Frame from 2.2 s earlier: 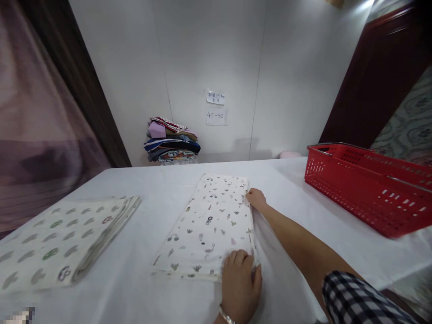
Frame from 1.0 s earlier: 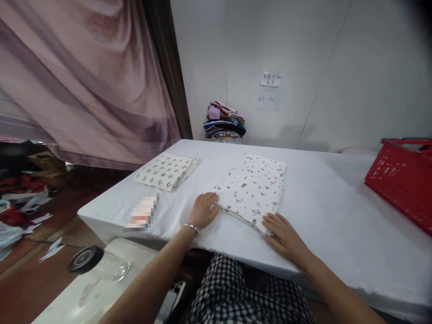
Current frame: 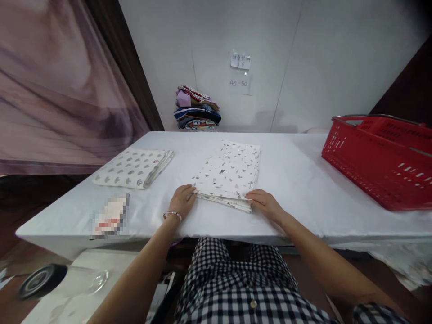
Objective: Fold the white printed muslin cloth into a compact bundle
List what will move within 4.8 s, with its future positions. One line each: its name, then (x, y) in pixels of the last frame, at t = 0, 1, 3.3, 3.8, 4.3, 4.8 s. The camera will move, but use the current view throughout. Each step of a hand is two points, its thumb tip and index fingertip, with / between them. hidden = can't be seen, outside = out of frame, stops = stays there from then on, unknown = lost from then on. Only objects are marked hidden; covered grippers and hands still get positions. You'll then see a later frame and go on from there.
left hand: (194, 194)/(196, 189) (201, 195)/(201, 189) (244, 206)/(243, 206) (244, 204)/(245, 205) stops
right hand: (251, 200)/(245, 198) (251, 200)/(243, 200) (253, 147)/(254, 144) (239, 177)/(236, 171) (254, 191)/(249, 188) (253, 206)/(247, 204)

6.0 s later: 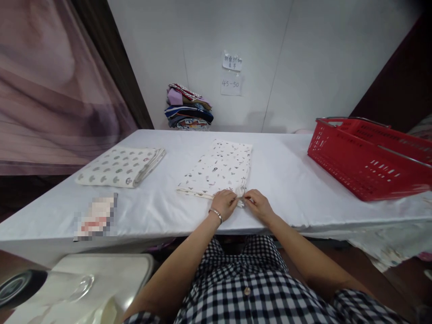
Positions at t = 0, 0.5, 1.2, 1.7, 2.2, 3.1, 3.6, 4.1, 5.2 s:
right hand: (245, 200)/(242, 200) (244, 203)/(237, 201) (245, 201)/(240, 200) (246, 204)/(241, 201) (245, 203)/(240, 202) (240, 184)/(244, 187) (242, 182)/(245, 179) (244, 177)/(246, 174) (246, 173)/(247, 177)

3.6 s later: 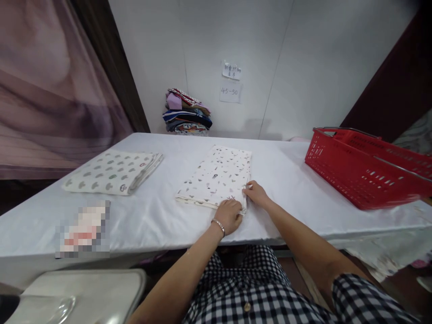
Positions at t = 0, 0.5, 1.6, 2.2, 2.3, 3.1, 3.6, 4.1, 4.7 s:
right hand: (244, 190)/(247, 187) (245, 184)/(247, 181) (247, 180)/(248, 184) (247, 176)/(248, 181) (246, 176)/(248, 180) (247, 171)/(248, 174) (247, 171)/(249, 176) (238, 176)/(236, 171) (242, 183)/(238, 179)

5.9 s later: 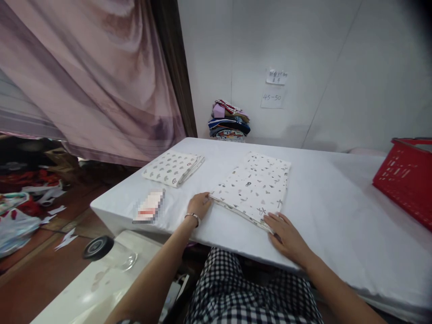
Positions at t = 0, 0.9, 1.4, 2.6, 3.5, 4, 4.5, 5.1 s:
left hand: (210, 200)/(210, 194) (206, 196)/(207, 190) (215, 190)/(217, 183) (233, 192)/(229, 184) (236, 168)/(230, 172) (246, 155)/(241, 159) unknown
right hand: (273, 234)/(261, 219) (273, 235)/(262, 221) (274, 236)/(262, 221) (259, 199)/(263, 189) (259, 199)/(260, 189) (258, 202)/(260, 187) (258, 204)/(260, 188) (259, 197)/(261, 186)

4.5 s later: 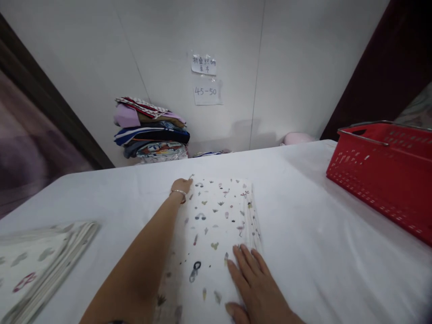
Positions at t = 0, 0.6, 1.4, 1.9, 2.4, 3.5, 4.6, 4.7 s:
right hand: (233, 308)/(227, 263) (232, 309)/(228, 262) (232, 310)/(230, 263) (231, 311)/(229, 260) (231, 309)/(230, 262) (269, 231)/(266, 214) (262, 233)/(256, 218) (263, 233)/(256, 218)

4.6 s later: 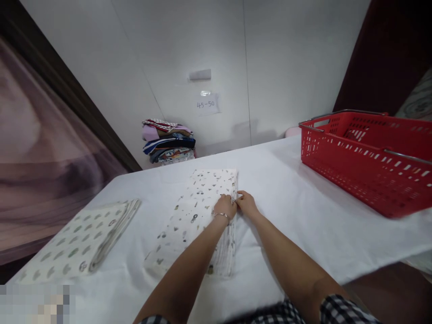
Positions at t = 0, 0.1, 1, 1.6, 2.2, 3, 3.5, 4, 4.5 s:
left hand: (234, 202)/(231, 201) (235, 204)/(232, 202) (234, 193)/(230, 191) (232, 191)/(231, 191) (233, 187)/(233, 189) (234, 197)/(233, 192) (232, 189)/(232, 191) (233, 188)/(234, 190) (239, 186)/(235, 181)
right hand: (238, 202)/(235, 193) (238, 202)/(236, 193) (240, 197)/(240, 188) (239, 195)/(239, 188) (239, 195)/(239, 188) (241, 192)/(242, 187) (240, 193)/(241, 187) stops

